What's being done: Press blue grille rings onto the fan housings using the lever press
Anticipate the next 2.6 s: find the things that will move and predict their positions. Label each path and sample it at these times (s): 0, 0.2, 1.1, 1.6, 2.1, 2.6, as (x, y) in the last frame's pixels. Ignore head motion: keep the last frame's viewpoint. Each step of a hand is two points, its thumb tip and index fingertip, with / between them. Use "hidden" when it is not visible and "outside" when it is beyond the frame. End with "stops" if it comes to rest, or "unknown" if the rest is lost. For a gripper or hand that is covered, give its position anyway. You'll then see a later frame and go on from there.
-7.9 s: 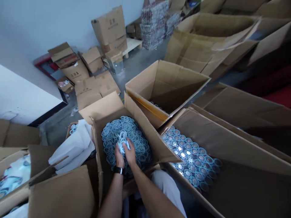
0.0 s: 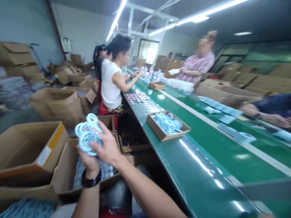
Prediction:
bunch of blue grille rings: (89, 134) (161, 107) (180, 120) (179, 120) hidden hidden
right hand: (87, 145)/(89, 129) (161, 108)/(158, 102) (189, 112)/(186, 108) (181, 114)/(178, 111) (164, 124)/(162, 123) (113, 171)/(111, 167)

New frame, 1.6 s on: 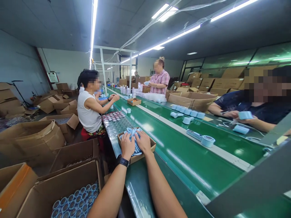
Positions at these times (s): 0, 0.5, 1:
left hand: (132, 137)/(133, 134) (117, 163)/(117, 152) outside
right hand: (136, 134)/(135, 131) (121, 148)/(122, 146) outside

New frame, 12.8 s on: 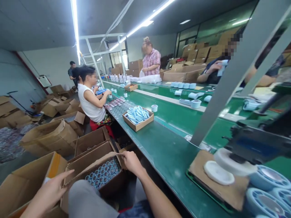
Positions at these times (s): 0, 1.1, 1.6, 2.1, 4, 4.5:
creased brown cardboard flap: hidden (120, 129) (163, 135) (164, 129) (149, 164) (152, 169)
left hand: (68, 181)/(74, 171) (103, 139)/(108, 131) (141, 158)/(151, 140) (137, 136)/(140, 128) (144, 171)/(145, 171) (146, 174)/(146, 173)

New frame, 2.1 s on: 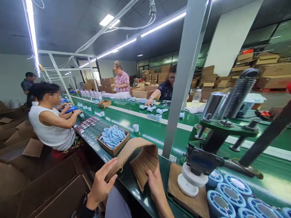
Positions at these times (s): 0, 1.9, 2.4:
creased brown cardboard flap: (140, 154) (132, 193) (136, 199)
left hand: (114, 172)/(117, 160) (127, 207)/(129, 205) (130, 211)/(129, 207)

